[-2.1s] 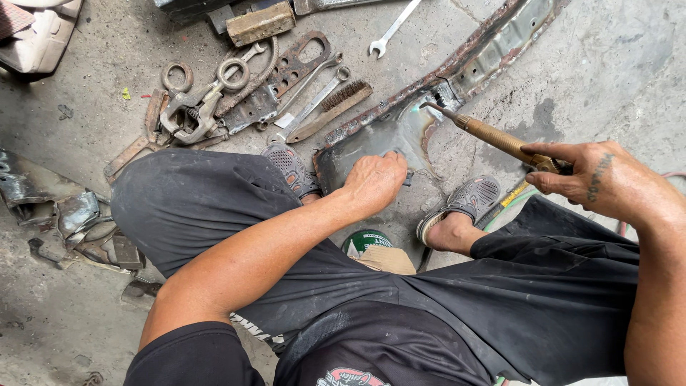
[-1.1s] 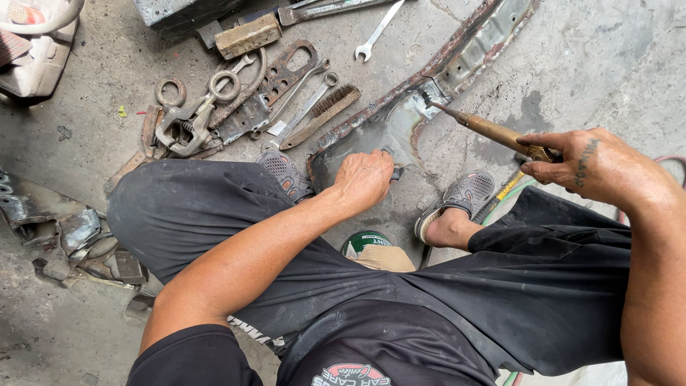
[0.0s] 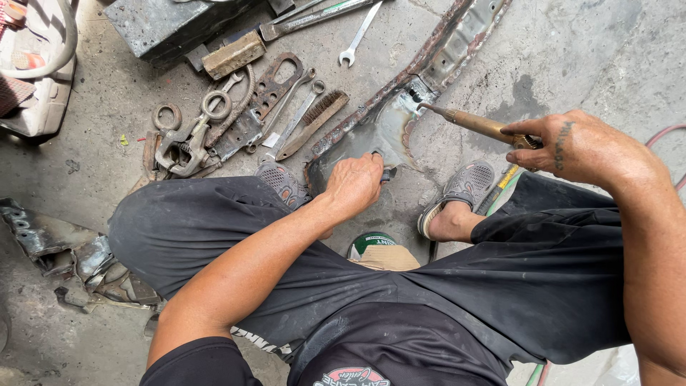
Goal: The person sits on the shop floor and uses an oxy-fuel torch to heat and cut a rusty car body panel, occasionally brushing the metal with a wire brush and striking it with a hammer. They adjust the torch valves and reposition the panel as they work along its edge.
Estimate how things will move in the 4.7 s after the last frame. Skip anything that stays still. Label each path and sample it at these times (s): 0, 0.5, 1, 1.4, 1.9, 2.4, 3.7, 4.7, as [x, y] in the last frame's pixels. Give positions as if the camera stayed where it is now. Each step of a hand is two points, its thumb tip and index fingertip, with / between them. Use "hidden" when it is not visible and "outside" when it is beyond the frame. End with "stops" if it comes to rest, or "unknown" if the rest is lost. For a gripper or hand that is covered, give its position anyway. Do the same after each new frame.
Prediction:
brass oxy-fuel torch: [485, 127] [486, 126] [477, 121] [484, 125] [485, 124] [484, 121] [484, 112] [477, 122]
left hand: [377, 179]/[371, 166] [373, 178]/[371, 166] [375, 181]/[371, 166] [375, 180]/[371, 166] [367, 179]/[366, 167] [364, 170]/[361, 160] [370, 168]/[362, 158] [365, 164]/[361, 158]

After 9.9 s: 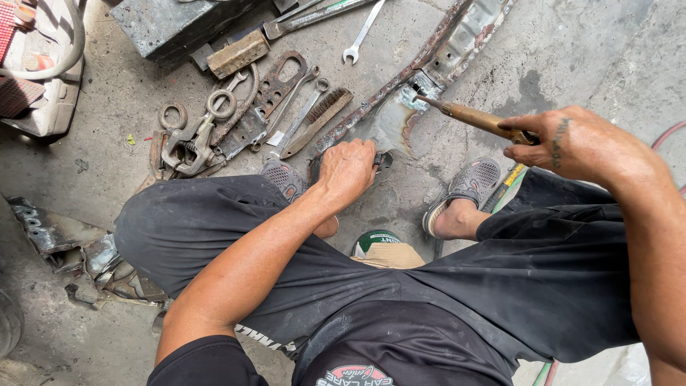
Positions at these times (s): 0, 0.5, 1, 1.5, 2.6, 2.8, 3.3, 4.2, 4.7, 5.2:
small dark lighter: [376, 160] [376, 159] [376, 159] [376, 160] [375, 162] [374, 161] [372, 161] [371, 160] [367, 160] [347, 149]
left hand: [375, 166]/[366, 155] [375, 165]/[365, 155] [374, 166]/[366, 156] [371, 162]/[366, 156] [371, 168]/[365, 159] [371, 169]/[364, 159] [371, 167]/[363, 158] [370, 168]/[361, 158] [364, 168]/[358, 159] [357, 152]/[346, 149]

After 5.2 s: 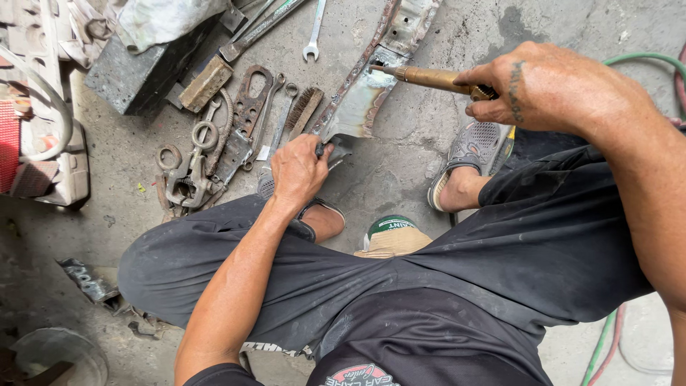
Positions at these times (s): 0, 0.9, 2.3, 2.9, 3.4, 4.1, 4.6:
brass oxy-fuel torch: [437, 80] [431, 75] [440, 73] [460, 76] [450, 76] [434, 73] [457, 73]
rusty car body panel: [370, 88] [357, 84] [342, 75] [348, 73] stops
small dark lighter: [320, 148] [261, 134] [221, 120] [227, 120] [229, 119] [232, 121] [241, 120]
left hand: [331, 149]/[319, 148] [286, 127]/[270, 135] [248, 112]/[232, 122] [251, 112]/[239, 119] [254, 111]/[242, 116] [257, 112]/[245, 117] [265, 113]/[255, 116]
right hand: [472, 116]/[460, 79] [474, 113]/[461, 77] [484, 110]/[471, 73] [513, 119]/[502, 78] [492, 115]/[482, 76] [474, 109]/[461, 77] [506, 111]/[500, 71]

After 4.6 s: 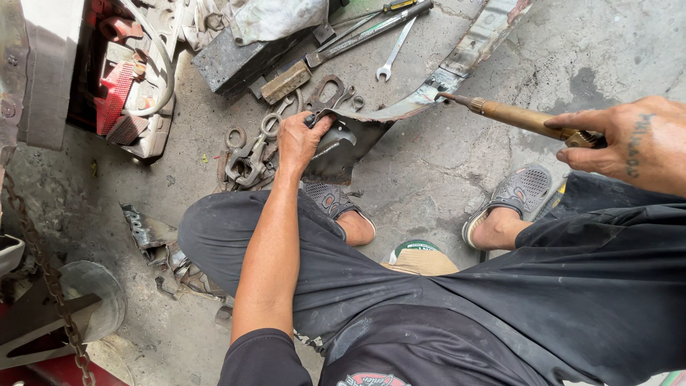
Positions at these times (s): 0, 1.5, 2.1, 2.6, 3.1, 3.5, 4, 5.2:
brass oxy-fuel torch: [520, 118] [500, 121] [502, 117] [515, 128] [515, 127] [514, 130] [500, 126] [508, 125]
rusty car body panel: [418, 101] [434, 111] [429, 113] [424, 113] stops
small dark lighter: [311, 120] [390, 163] [404, 171] [405, 169] [409, 172] stops
left hand: [333, 118]/[322, 120] [410, 169]/[395, 154] [416, 174]/[400, 171] [411, 175]/[400, 172] stops
right hand: [562, 163]/[563, 125] [529, 155]/[523, 123] [533, 154]/[533, 127] [549, 159]/[549, 129] [551, 159]/[550, 129] [548, 161]/[543, 131] [531, 158]/[525, 130] [537, 157]/[534, 126]

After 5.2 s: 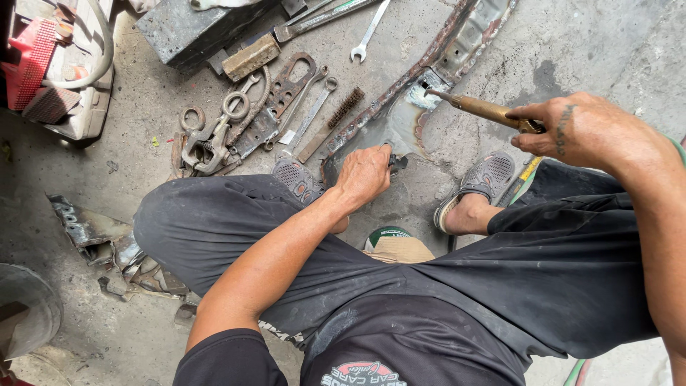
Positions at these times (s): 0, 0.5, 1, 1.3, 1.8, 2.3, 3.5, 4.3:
brass oxy-fuel torch: [490, 113] [493, 113] [486, 107] [490, 100] [529, 86] [606, 70] [599, 91] [574, 103]
rusty car body panel: [416, 100] [415, 99] [418, 98] [423, 94] [456, 85] [521, 60] [462, 95] [462, 95]
small dark lighter: [391, 159] [391, 158] [386, 154] [374, 144] [383, 138] [410, 100] [376, 140] [422, 131]
left hand: [389, 166]/[382, 160] [389, 166]/[382, 159] [395, 160]/[379, 156] [389, 151]/[366, 150] [405, 139]/[380, 145] [430, 94]/[414, 111] [394, 141]/[390, 149] [448, 134]/[436, 136]
right hand: [517, 145]/[513, 115] [523, 144]/[520, 115] [514, 143]/[512, 113] [513, 139]/[510, 108] [554, 133]/[556, 99] [614, 125]/[633, 86] [605, 137]/[615, 99] [579, 147]/[591, 112]

